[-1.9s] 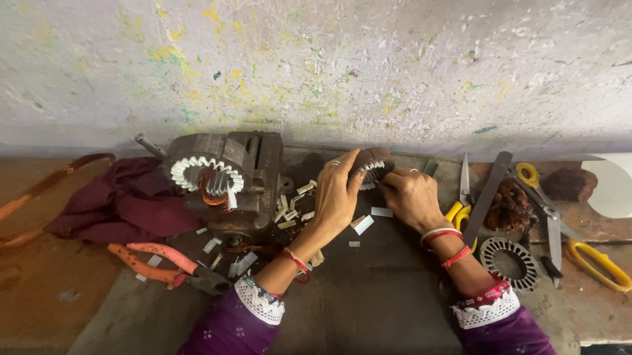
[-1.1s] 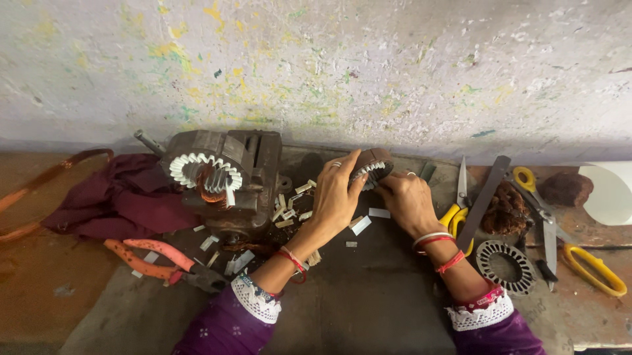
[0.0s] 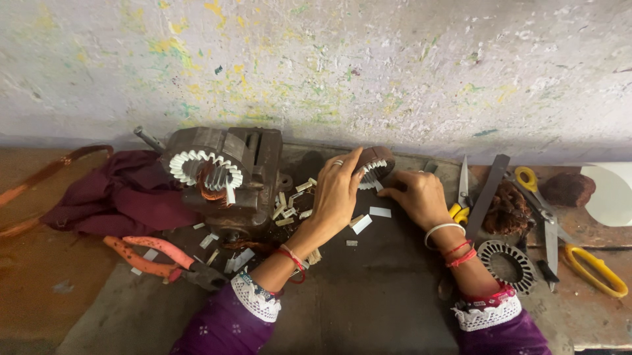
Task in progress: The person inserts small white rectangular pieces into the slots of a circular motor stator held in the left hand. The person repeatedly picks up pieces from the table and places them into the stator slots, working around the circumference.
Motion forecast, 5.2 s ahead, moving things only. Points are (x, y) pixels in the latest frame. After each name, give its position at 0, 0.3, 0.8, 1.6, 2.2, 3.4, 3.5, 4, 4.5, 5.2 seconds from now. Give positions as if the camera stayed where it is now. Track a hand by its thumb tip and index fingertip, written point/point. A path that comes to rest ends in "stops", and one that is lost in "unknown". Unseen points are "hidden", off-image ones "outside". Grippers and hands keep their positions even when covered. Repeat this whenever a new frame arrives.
white rectangular insulation piece: (380, 212) (380, 212) (380, 212) (380, 212) (380, 212) hidden hidden (378, 213) (377, 211) (384, 192)
left hand: (360, 172)/(359, 147) (360, 173)/(360, 146) (356, 168)/(361, 146) (356, 165)/(353, 149) (359, 167)/(354, 149) (377, 184)/(382, 180) (380, 188)/(385, 183) (363, 172)/(381, 156) (378, 184)/(381, 172) (368, 193)/(375, 179)
right hand: (381, 193)/(391, 183) (379, 190)/(391, 182) (378, 194)/(391, 144) (373, 191)/(391, 147) (373, 190)/(390, 151) (377, 218)/(378, 200) (378, 214)/(381, 201) (383, 223)/(376, 207) (382, 220)/(378, 204) (392, 184)/(395, 179)

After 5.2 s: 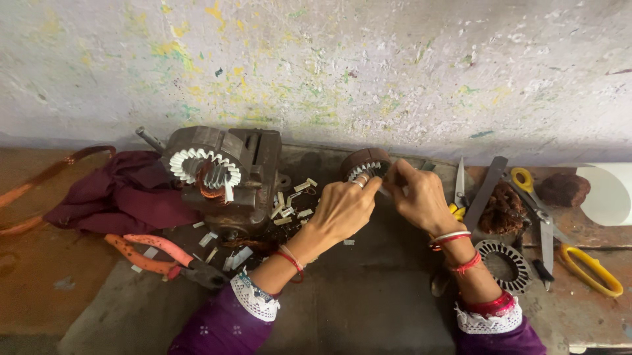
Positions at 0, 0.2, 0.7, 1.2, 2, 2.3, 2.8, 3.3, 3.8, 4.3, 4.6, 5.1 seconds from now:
white rectangular insulation piece: (383, 192) (381, 192) (380, 189) (380, 186) (380, 180) (379, 181) (379, 182) (380, 180) (374, 183) stops
left hand: (367, 193)/(374, 179) (364, 191)/(370, 174) (369, 192)/(364, 188) (372, 191)/(374, 181) (365, 186)/(365, 177) (367, 185)/(366, 177) (362, 183)/(364, 183) (369, 186)/(366, 180) (357, 183)/(359, 182) stops
right hand: (391, 184)/(394, 179) (389, 183)/(392, 181) (402, 168)/(417, 176) (377, 189)/(380, 172) (386, 189)/(380, 160) (383, 192)/(378, 165) (378, 188)/(378, 162) (493, 135)/(547, 123) (378, 190)/(374, 168) (380, 189)/(373, 167) (382, 189)/(374, 170) (379, 191)/(378, 176)

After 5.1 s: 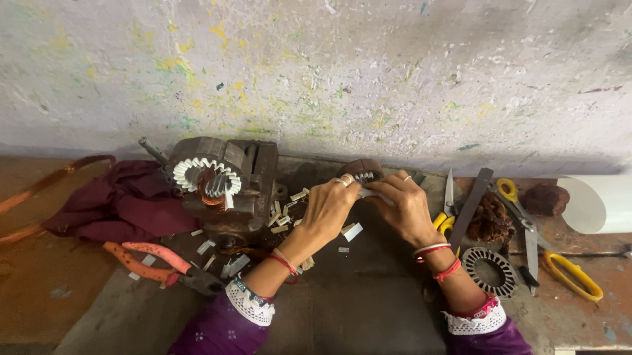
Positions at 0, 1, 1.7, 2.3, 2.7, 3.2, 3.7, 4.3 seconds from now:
left hand: (353, 193)/(353, 191) (357, 194)/(356, 192) (360, 195)/(362, 184) (353, 171)/(339, 154) (351, 177)/(345, 159) stops

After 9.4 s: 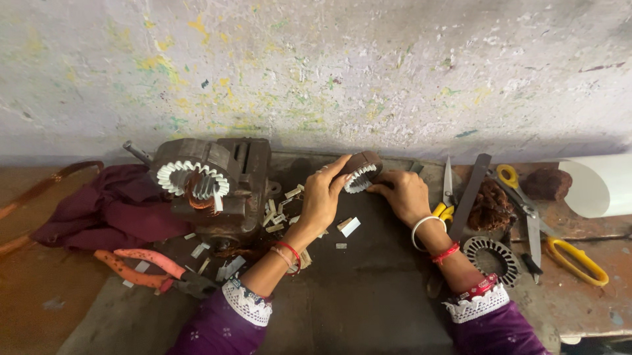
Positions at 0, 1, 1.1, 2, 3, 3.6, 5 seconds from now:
left hand: (348, 175)/(348, 155) (345, 174)/(347, 153) (346, 175)/(342, 153) (347, 174)/(344, 159) (346, 171)/(338, 157) (350, 202)/(343, 167) (328, 163)/(325, 136)
right hand: (369, 188)/(376, 182) (367, 192)/(377, 150) (368, 190)/(378, 153) (369, 190)/(378, 160) (366, 194)/(370, 160) (361, 200)/(365, 157) (357, 223)/(355, 208)

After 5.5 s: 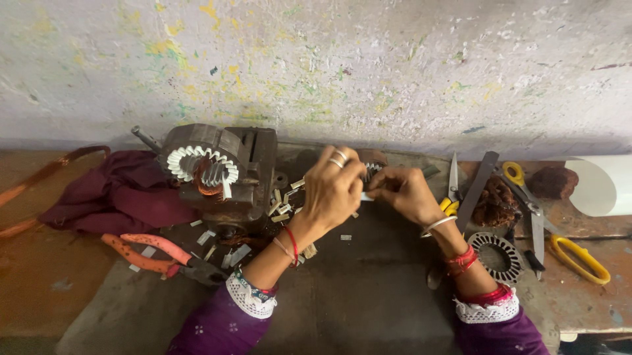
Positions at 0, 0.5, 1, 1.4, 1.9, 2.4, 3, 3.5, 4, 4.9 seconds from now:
white rectangular insulation piece: (366, 196) (376, 193) (373, 186) (372, 186) (370, 184) (368, 182) (368, 187) stops
left hand: (355, 172)/(358, 171) (356, 198)/(363, 186) (352, 189)/(356, 187) (354, 192)/(354, 190) (353, 186)/(356, 186) (354, 185)/(355, 185) (354, 187)/(355, 189) (358, 184)/(346, 189) (354, 189)/(355, 190) (351, 189)/(351, 190)
right hand: (371, 193)/(372, 187) (380, 187)/(386, 185) (371, 194)/(375, 177) (372, 190)/(371, 179) (374, 189)/(371, 181) (381, 183)/(383, 172) (378, 189)/(377, 180) (386, 188)/(381, 184) (383, 189)/(380, 186) (370, 200)/(372, 184)

